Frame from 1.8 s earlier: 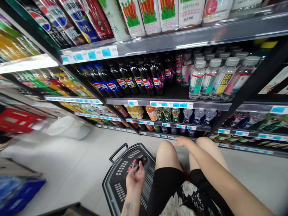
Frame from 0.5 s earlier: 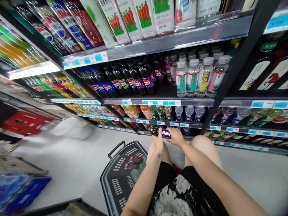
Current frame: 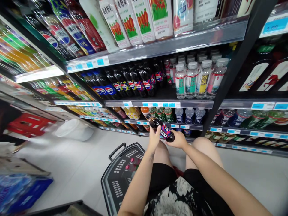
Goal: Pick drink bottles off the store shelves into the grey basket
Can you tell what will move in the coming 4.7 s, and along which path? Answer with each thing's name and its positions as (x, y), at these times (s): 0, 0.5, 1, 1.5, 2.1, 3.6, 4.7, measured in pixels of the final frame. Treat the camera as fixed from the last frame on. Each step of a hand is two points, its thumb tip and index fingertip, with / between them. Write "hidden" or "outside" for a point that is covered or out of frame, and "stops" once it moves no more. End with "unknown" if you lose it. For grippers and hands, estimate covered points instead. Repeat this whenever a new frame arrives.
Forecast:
black Pepsi bottle with pink label: (162, 130) (166, 125) (162, 136) (169, 128) (157, 95) (157, 77) (155, 78)
left hand: (160, 126)/(158, 123) (179, 134)/(172, 128) (170, 137)/(166, 133) (180, 136)/(175, 134) (170, 99)/(166, 100) (162, 88)/(154, 79) (166, 91)/(171, 88)
right hand: (166, 142)/(169, 134) (175, 133)/(177, 126) (166, 152)/(164, 134) (175, 138)/(174, 130) (176, 141)/(175, 130) (172, 142)/(171, 137) (173, 142)/(172, 137)

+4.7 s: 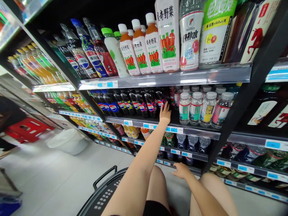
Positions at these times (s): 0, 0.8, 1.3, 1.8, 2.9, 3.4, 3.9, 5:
clear soda water bottle with teal label: hidden hidden hidden hidden hidden hidden outside (120, 210)
left hand: (169, 114)/(175, 111) (169, 113)/(168, 104) (150, 158)/(145, 148) outside unknown
right hand: (173, 175)/(173, 167) (173, 174)/(173, 167) (176, 179)/(176, 172) (181, 183)/(180, 175) (146, 172)/(145, 163) (135, 181)/(135, 177) (134, 180)/(134, 180) (147, 181)/(145, 183)

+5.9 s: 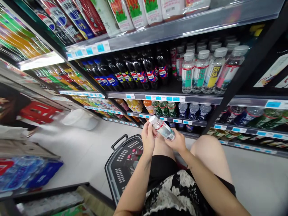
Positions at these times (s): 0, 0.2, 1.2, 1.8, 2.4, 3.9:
clear soda water bottle with teal label: (162, 128) (167, 126) (169, 129) (164, 92) (173, 72) (177, 67)
left hand: (151, 123)/(153, 120) (162, 125)/(159, 120) (172, 130)/(168, 123) (174, 95)/(164, 90) (178, 73)/(170, 65) (180, 73)/(176, 63)
right hand: (166, 138)/(169, 131) (168, 139)/(171, 131) (171, 144)/(168, 138) (172, 131)/(176, 123) (171, 134)/(172, 124) (170, 145)/(169, 136)

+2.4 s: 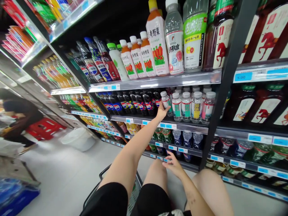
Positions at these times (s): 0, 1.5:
left hand: (171, 105)/(165, 98) (174, 104)/(171, 96)
right hand: (163, 163)/(167, 152) (161, 177)/(162, 166)

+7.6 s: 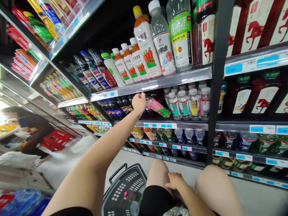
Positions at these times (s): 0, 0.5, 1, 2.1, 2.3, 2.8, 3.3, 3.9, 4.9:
pink drink bottle with pink cap: (156, 106) (162, 104) (160, 105) (158, 106) (159, 105) (163, 104) (164, 105) (164, 105) (156, 107)
left hand: (143, 93)/(145, 99) (159, 89)/(154, 90) (158, 91)/(154, 93) (157, 95)/(152, 94) (157, 93)/(155, 93) (166, 98)/(162, 91) (162, 102)/(165, 95) (164, 92)/(160, 91) (157, 99)/(153, 91)

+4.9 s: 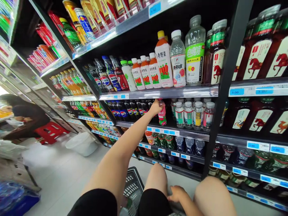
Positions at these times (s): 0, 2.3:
clear soda water bottle with teal label: (174, 109) (166, 113)
left hand: (164, 105)/(160, 98) (154, 166)/(149, 163)

